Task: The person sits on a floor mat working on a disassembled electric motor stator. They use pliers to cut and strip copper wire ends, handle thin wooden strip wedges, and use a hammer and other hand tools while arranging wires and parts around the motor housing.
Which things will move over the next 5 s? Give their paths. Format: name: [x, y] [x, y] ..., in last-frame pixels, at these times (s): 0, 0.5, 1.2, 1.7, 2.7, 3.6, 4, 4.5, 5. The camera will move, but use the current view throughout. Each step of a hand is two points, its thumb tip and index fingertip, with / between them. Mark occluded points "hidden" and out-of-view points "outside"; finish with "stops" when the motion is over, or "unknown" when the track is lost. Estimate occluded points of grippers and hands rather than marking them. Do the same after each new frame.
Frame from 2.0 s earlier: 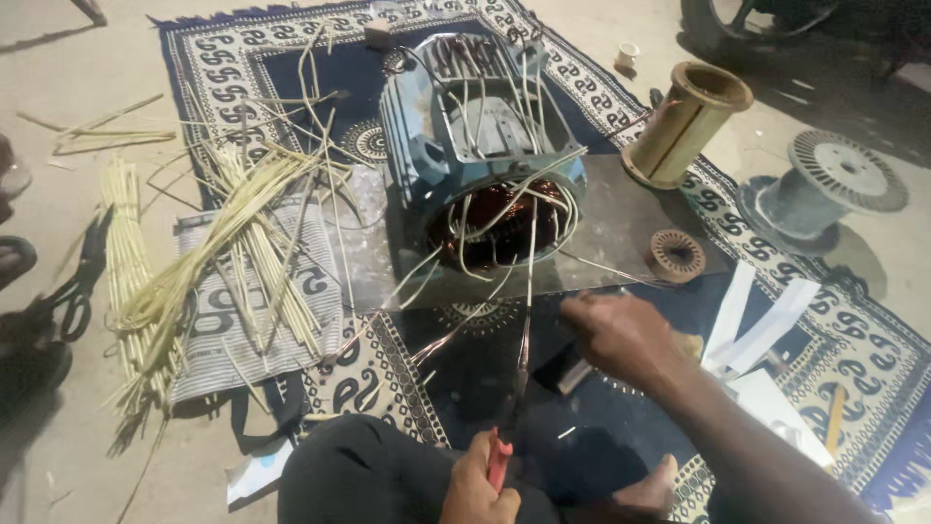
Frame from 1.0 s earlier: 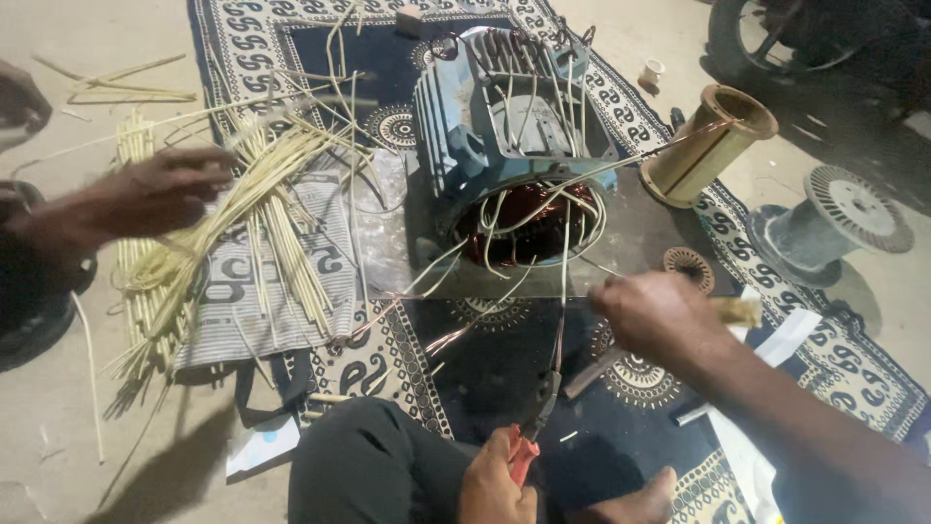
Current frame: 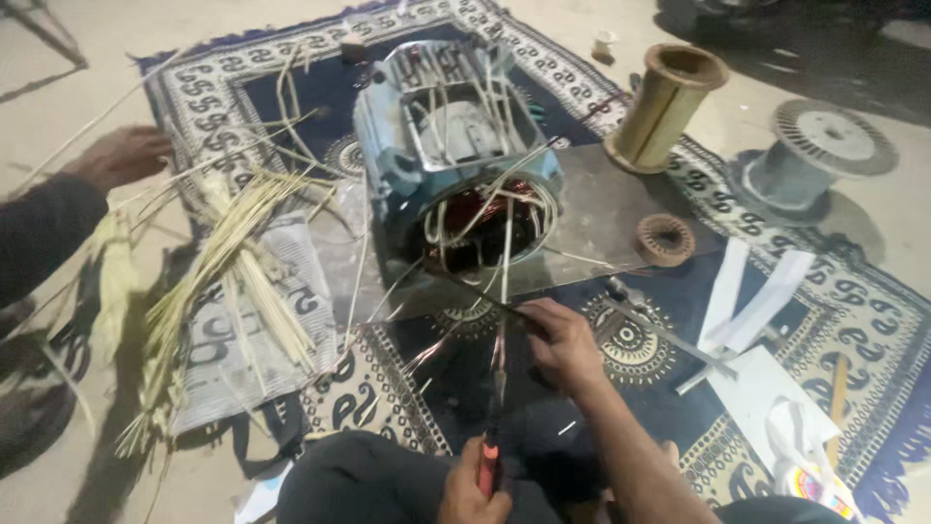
red-handled pliers: [492, 437] [484, 433] [483, 434] [485, 434] [493, 433] [510, 432] [508, 433] stops
yellow-handled scraping knife: [535, 327] [511, 363] [519, 367] [533, 359] [566, 380] [596, 313] [596, 283] [590, 325] [514, 340]
left hand: [503, 479]/[494, 422] [496, 474]/[496, 423] [496, 476]/[498, 428] [497, 478]/[498, 429] [505, 472]/[499, 425] [520, 474]/[514, 438] [516, 479]/[511, 434] [506, 478]/[504, 427] [520, 487]/[522, 440]
right hand: [534, 350]/[521, 322] [512, 360]/[501, 335] [508, 361]/[499, 343] [518, 358]/[508, 337] [554, 373]/[537, 353] [549, 339]/[555, 336] [555, 329]/[546, 321] [544, 356]/[524, 343] [503, 337]/[500, 329]

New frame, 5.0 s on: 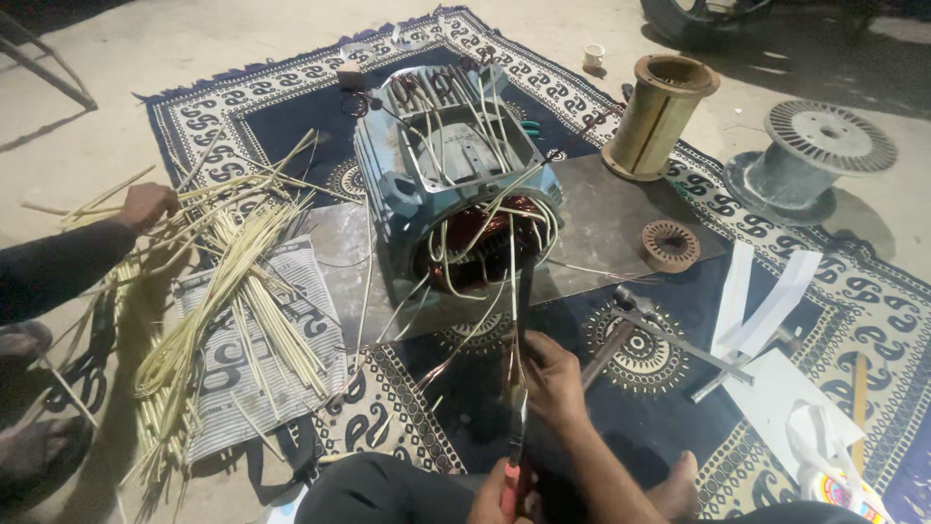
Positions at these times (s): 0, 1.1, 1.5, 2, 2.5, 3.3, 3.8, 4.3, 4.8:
yellow-handled scraping knife: [522, 357] [527, 377] [526, 369] [524, 349] [526, 397] [526, 392] [528, 348] [519, 337] [516, 394]
left hand: [535, 508]/[535, 459] [506, 478]/[552, 472] [498, 462]/[546, 470] [507, 458]/[557, 464] [507, 462]/[552, 468] [518, 467]/[559, 475] [521, 462]/[560, 469] [524, 460]/[562, 463] [518, 460]/[553, 460]
right hand: [511, 354]/[507, 346] [521, 368]/[513, 352] [520, 367]/[510, 352] [516, 364]/[507, 346] [525, 389]/[512, 371] [519, 385]/[514, 369] [519, 358]/[514, 343] [509, 344]/[506, 334] [513, 382]/[503, 368]

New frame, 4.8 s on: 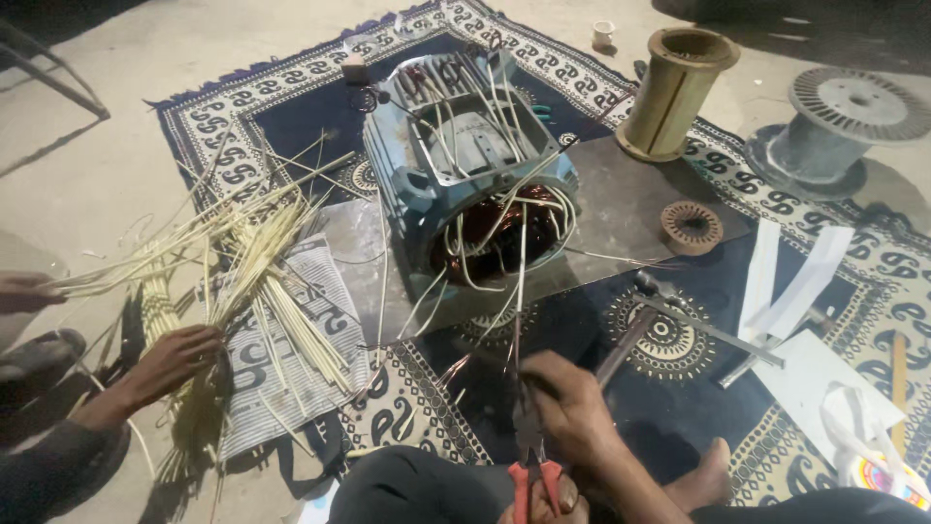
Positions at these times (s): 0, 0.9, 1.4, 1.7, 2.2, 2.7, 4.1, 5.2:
red-handled pliers: [531, 451] [490, 444] [529, 450] [538, 453] [556, 463] [551, 458] [520, 445] [493, 273]
yellow-handled scraping knife: [538, 386] [593, 416] [626, 403] [625, 389] [628, 402] stops
sleeved copper wire lead: [521, 298] [491, 301] [515, 306] [519, 303] [513, 287] [516, 291] [535, 257] [543, 257]
left hand: [542, 451]/[578, 450] [523, 452]/[552, 450] [522, 450]/[558, 456] [562, 486]/[564, 444] [555, 452]/[584, 457] [576, 503]/[577, 454] [548, 515]/[556, 463] [522, 303]/[520, 294]
right hand: [534, 373]/[523, 359] [586, 412]/[580, 405] [620, 387]/[620, 392] [608, 362]/[622, 350] [522, 320]/[503, 292] [529, 345]/[496, 323] [550, 251]/[537, 257] [556, 291]/[540, 276]

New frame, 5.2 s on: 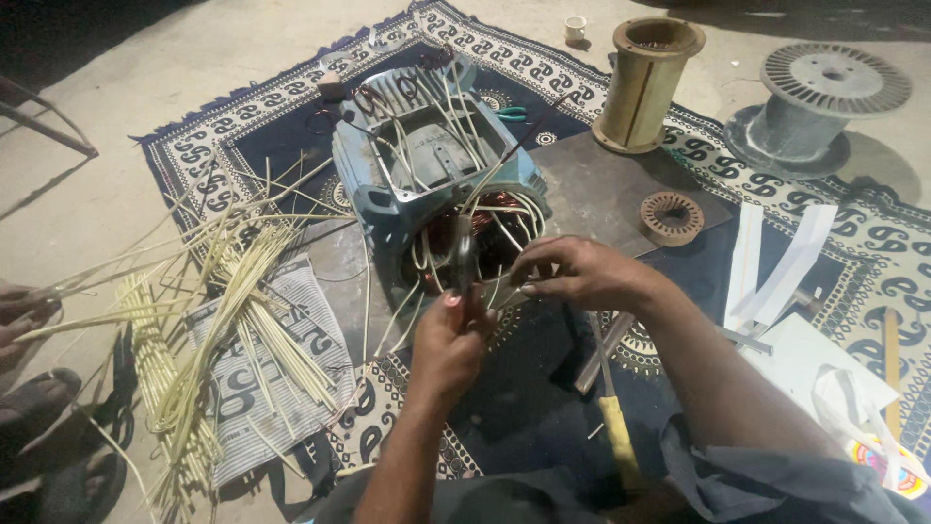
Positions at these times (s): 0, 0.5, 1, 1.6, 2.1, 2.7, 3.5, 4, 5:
red-handled pliers: [461, 284] [463, 375] [498, 370] [508, 367] [494, 363] [513, 433] [534, 445] stops
sleeved copper wire lead: [516, 262] [499, 295] [505, 290] [515, 295] [516, 300] [512, 302] [513, 308] [511, 305] [519, 308]
left hand: [492, 311]/[491, 302] [480, 369]/[485, 368] [520, 377]/[523, 368] [531, 371]/[531, 368] [521, 367]/[520, 365] [533, 442]/[540, 428] [553, 475]/[555, 455] stops
right hand: [525, 296]/[509, 282] [491, 308]/[479, 300] [517, 313]/[509, 305] [507, 311]/[505, 316] [518, 322]/[516, 329] [515, 349]/[513, 343] [517, 360]/[518, 354] stops

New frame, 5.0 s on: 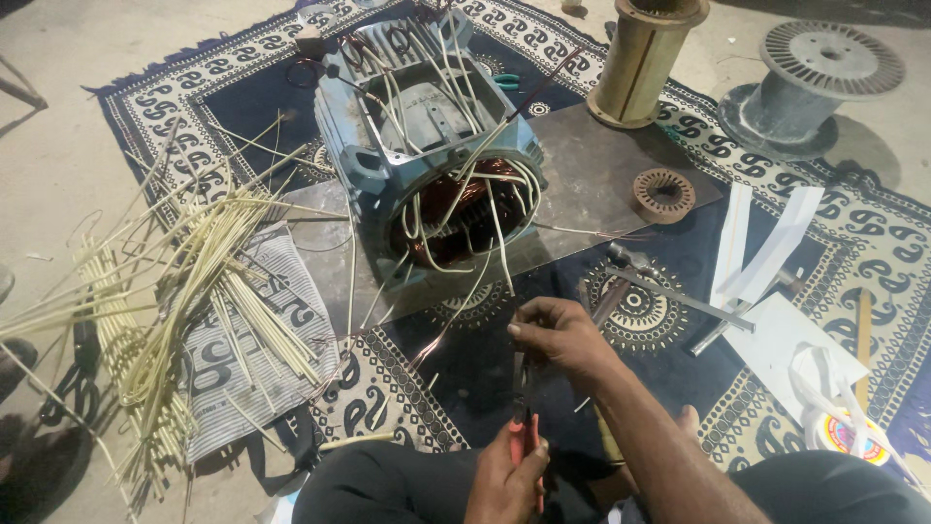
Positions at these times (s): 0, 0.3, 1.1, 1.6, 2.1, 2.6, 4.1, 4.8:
yellow-handled scraping knife: [605, 422] [605, 422] [605, 422] [589, 372] [597, 372] [574, 366] [561, 310] [591, 317]
left hand: [542, 446]/[541, 428] [543, 452]/[544, 437] [542, 439]/[544, 440] [557, 441]/[546, 444] [554, 444]/[543, 449] [554, 450]/[545, 444] [552, 452]/[543, 445] [562, 445]/[540, 426]
right hand: [513, 329]/[515, 328] [517, 330]/[517, 329] [512, 330]/[511, 331] [575, 338]/[596, 333] [570, 374]/[588, 363] [563, 359]/[562, 349] [531, 306]/[539, 306] [534, 337]/[528, 330]

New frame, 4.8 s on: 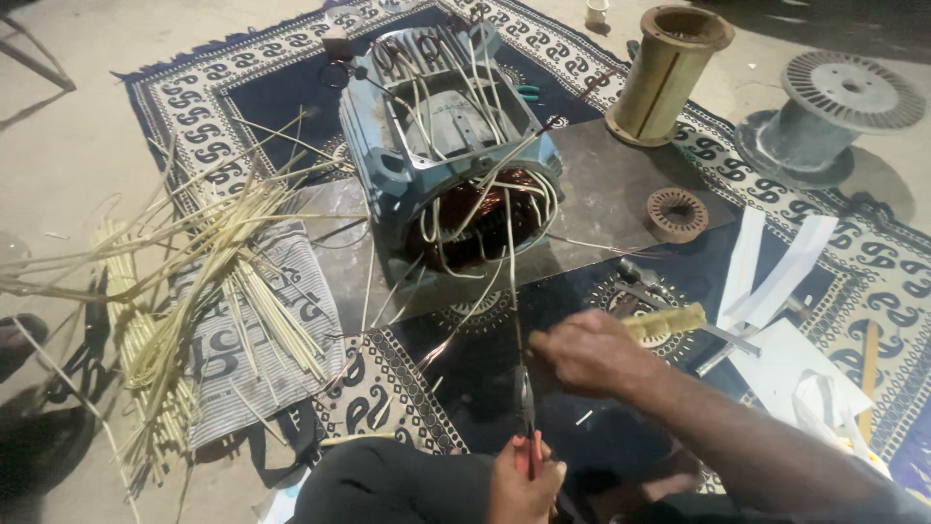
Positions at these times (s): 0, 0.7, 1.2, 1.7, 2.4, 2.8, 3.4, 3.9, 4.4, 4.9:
yellow-handled scraping knife: [611, 333] [624, 296] [607, 325] [593, 349] [598, 321] [606, 335] [609, 343] [617, 319] [613, 338] [594, 289]
left hand: [564, 458]/[542, 437] [568, 458]/[549, 437] [568, 476]/[557, 461] [541, 494]/[538, 475] [548, 485]/[559, 464] [558, 485]/[560, 462] [569, 464]/[558, 451] [562, 448]/[543, 431] [566, 448]/[547, 432] [310, 319]/[301, 324]
right hand: [543, 349]/[538, 341] [560, 325]/[568, 319] [542, 349]/[540, 337] [522, 353]/[540, 345] [537, 335]/[545, 332] [539, 338]/[555, 330] [538, 348]/[546, 335] [551, 336]/[554, 330] [557, 343]/[567, 332] [562, 295]/[568, 304]

